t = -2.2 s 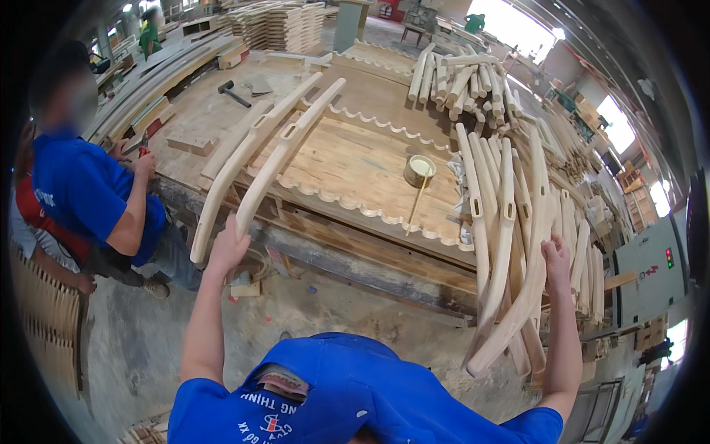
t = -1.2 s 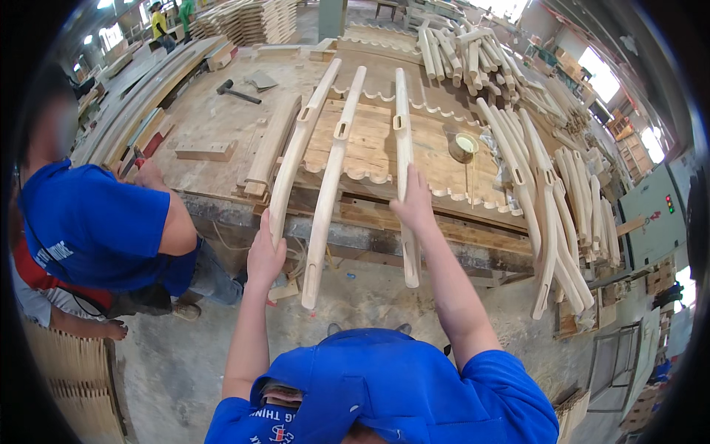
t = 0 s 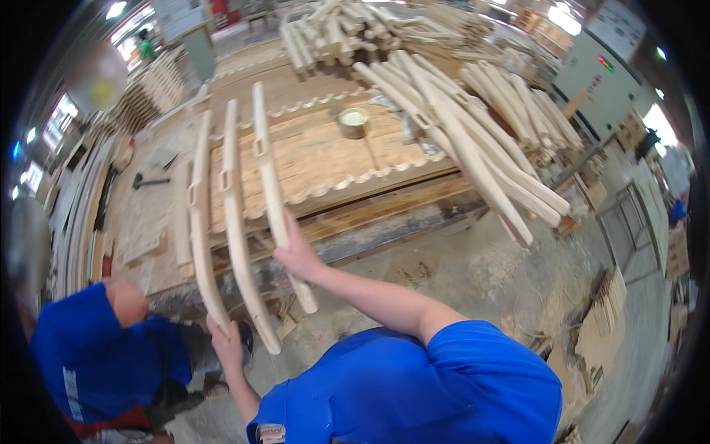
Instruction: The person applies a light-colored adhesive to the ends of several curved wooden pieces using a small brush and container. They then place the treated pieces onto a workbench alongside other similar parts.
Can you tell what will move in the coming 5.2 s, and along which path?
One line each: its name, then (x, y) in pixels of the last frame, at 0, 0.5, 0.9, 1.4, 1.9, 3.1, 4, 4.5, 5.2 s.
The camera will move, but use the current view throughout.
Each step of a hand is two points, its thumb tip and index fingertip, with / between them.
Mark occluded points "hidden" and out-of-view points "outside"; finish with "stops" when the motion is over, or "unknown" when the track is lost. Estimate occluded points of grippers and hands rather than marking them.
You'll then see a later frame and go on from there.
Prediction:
long curved slotted wooden piece: (197, 205) (199, 188) (194, 214) stops
short slotted wooden piece: hidden hidden hidden hidden (424, 88) (212, 182) (213, 167) (211, 174) (211, 174)
short slotted wooden piece: hidden hidden hidden hidden (424, 120) (261, 161) (245, 166) stops
short slotted wooden piece: hidden hidden hidden hidden hidden hidden hidden (486, 104) (353, 80)
left hand: (231, 323)/(211, 311) (228, 254)/(211, 237) (376, 187)/(371, 166) (325, 197)/(321, 178) (361, 141)/(357, 96) (217, 225)/(202, 235) (214, 250)/(190, 239) (256, 227)/(223, 224) (293, 251)/(248, 240)
right hand: (278, 250)/(286, 206) (491, 105)/(492, 90) (504, 128)/(511, 109) (515, 105)/(516, 79) (489, 88)/(446, 63) (262, 121)/(247, 128) (379, 61)/(369, 55) (488, 118)/(495, 115) (380, 65)/(362, 49)

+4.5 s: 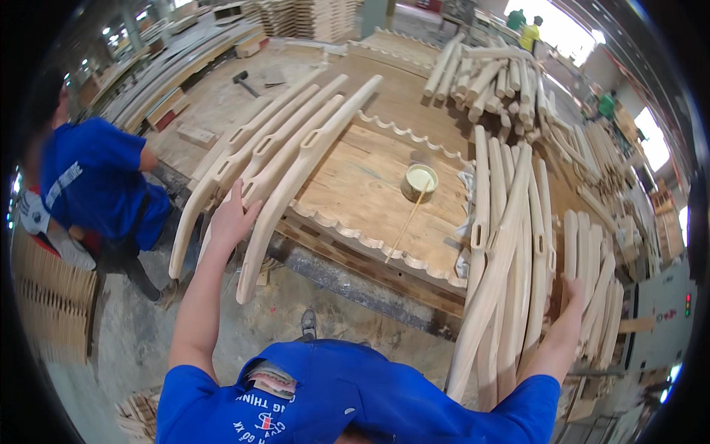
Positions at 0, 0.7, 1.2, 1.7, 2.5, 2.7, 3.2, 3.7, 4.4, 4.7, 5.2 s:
short slotted wooden piece: (570, 261) (431, 142) (338, 166) (337, 148) stops
round glue container: (419, 183) (419, 183) (419, 183) (419, 183) (419, 183) (419, 183) (419, 183) (427, 212) (241, 108) (189, 123) (184, 155)
thin wooden glue brush: (406, 225) (406, 225) (406, 225) (409, 222) (412, 217) (414, 221) (446, 223) (446, 218) (356, 105) (227, 80) (194, 116)
left hand: (260, 203)/(241, 179) (266, 247)/(240, 211) (267, 279)/(255, 245) (248, 289)/(245, 252) (391, 154)/(394, 153) (414, 163)/(411, 159) (428, 172)/(422, 150) (440, 185)/(437, 187) (256, 89)/(276, 90) (198, 114)/(214, 108) (193, 150)/(211, 146)
right hand: (560, 275)/(570, 277) (480, 145)/(468, 115) (354, 153)/(340, 142) (374, 164)/(373, 139) (407, 239)/(401, 227) (414, 234)/(416, 225) (440, 242)/(439, 232) (449, 243)/(450, 234) (408, 127)/(410, 115) (250, 70)/(252, 70) (194, 110)/(203, 114)

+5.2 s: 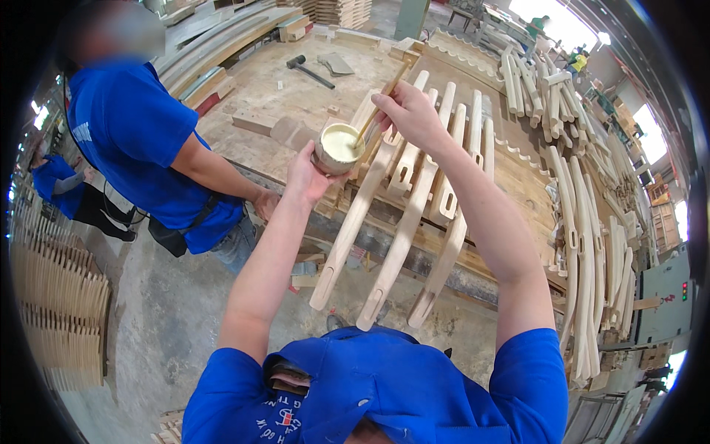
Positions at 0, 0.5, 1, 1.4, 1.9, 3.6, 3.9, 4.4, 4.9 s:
short slotted wooden piece: (409, 155) (409, 155) (409, 155) (409, 155) (409, 155) (409, 155) (409, 155) (416, 137) (416, 145)
round glue container: (338, 149) (340, 138) (359, 125) (341, 156) (350, 223) (362, 225) (343, 220) (283, 265) (277, 298)
thin wooden glue brush: (380, 102) (395, 113) (405, 127) (432, 112) (415, 106) (411, 106) (423, 108) (458, 81) (446, 85)
left hand: (313, 142)/(334, 139) (312, 134)/(331, 130) (331, 123)/(349, 119) (315, 143)/(331, 142) (331, 195)/(348, 203) (335, 200)/(352, 207) (315, 199)/(333, 203) (255, 245)/(276, 242) (249, 282)/(264, 276)
right hand: (379, 93)/(382, 102) (418, 105)/(414, 108) (428, 116)/(425, 128) (454, 100)/(448, 108) (418, 91)/(422, 100) (410, 110)/(415, 108) (426, 109)/(425, 108) (442, 113)/(428, 115) (436, 123)/(422, 114)

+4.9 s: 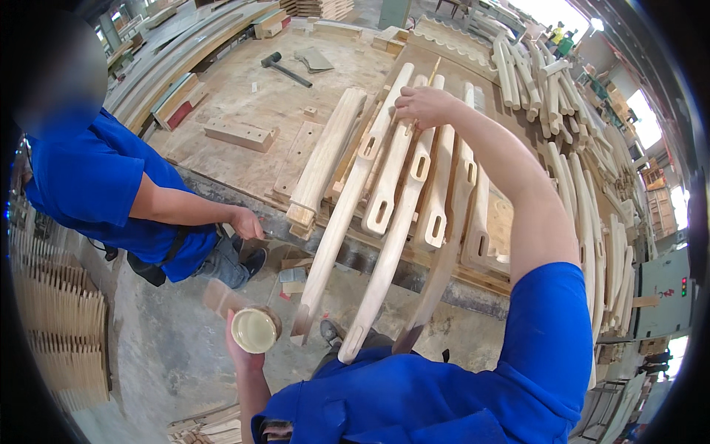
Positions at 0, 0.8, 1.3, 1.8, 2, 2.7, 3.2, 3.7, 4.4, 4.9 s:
short slotted wooden piece: (396, 153) (568, 205) (552, 260) (557, 243) (546, 260) (569, 264) (616, 197) (474, 181) (406, 136) (402, 141)
round glue container: (255, 330) (236, 302) (245, 302) (235, 308) (236, 303) (234, 303) (229, 307) (220, 315) (218, 339) (213, 346)
thin wooden glue brush: (430, 78) hidden hidden hidden hidden (505, 353) (522, 290) (532, 181) (417, 122) hidden
left hand: (227, 313)/(242, 305) (216, 288)/(230, 280) (223, 288)/(238, 281) (215, 297)/(229, 289) (216, 291)/(230, 283) (212, 293)/(226, 286) (210, 294)/(224, 288) (198, 307)/(210, 298) (195, 336)/(204, 325) (184, 337)/(195, 326)
right hand: (420, 123)/(403, 113) (578, 243)/(574, 233) (563, 248)/(547, 254) (563, 243)/(547, 251) (560, 248)/(544, 260) (569, 299)/(535, 311) (613, 265)/(588, 240) (519, 173)/(512, 147) (423, 123)/(408, 115) (429, 82)/(418, 74)

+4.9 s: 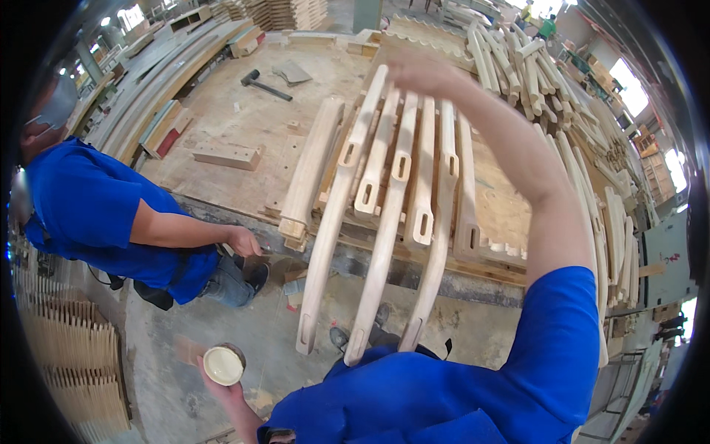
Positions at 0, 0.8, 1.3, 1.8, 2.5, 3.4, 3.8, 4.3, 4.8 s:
round glue container: (224, 365) (261, 300) (251, 304) (250, 311) (257, 314) (246, 306) (234, 328) (235, 331) (241, 340)
thin wooden glue brush: hidden hidden (569, 183) (578, 199) hidden hidden hidden hidden hidden
white cloth rag: hidden hidden hidden (547, 235) (507, 206) (489, 149) (476, 118) (450, 115) (449, 109)
left hand: (195, 359)/(204, 348) (236, 292)/(254, 272) (235, 298)/(244, 281) (236, 306)/(244, 287) (237, 309)/(243, 291) (235, 296)/(243, 280) (218, 324)/(224, 308) (215, 328)/(221, 312) (220, 339)/(227, 323)
right hand: (400, 82)/(389, 75) (551, 147)/(552, 146) (544, 181)/(545, 180) (545, 213)/(546, 212) (506, 180)/(505, 177) unknown

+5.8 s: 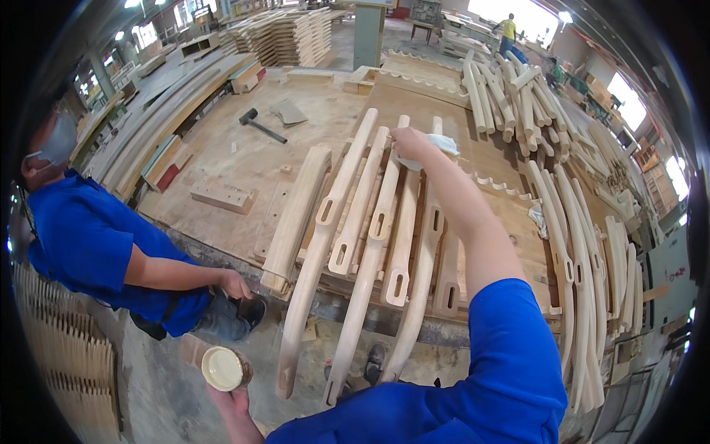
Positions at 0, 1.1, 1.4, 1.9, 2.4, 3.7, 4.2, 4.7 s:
round glue container: (225, 369) (238, 317) (281, 301) (295, 299) (289, 283) (311, 264) (316, 299) (316, 311)
thin wooden glue brush: hidden (511, 161) (430, 198) (320, 262) (347, 267) (377, 246) (392, 212) (359, 191)
white cloth rag: (427, 150) (519, 226) stops
left hand: (205, 365)/(214, 351) (218, 319)/(232, 304) (245, 300)/(273, 287) (256, 297)/(285, 284) (253, 285)/(278, 275) (277, 263)/(305, 251) (279, 291)/(308, 281) (280, 305)/(308, 295)
right hand: (398, 143)/(394, 138) (513, 169)/(513, 165) (472, 173)/(457, 178) (304, 271)/(312, 268) (368, 251)/(365, 249) (400, 233)/(397, 238) (408, 193)/(410, 203) (344, 214)/(357, 214)

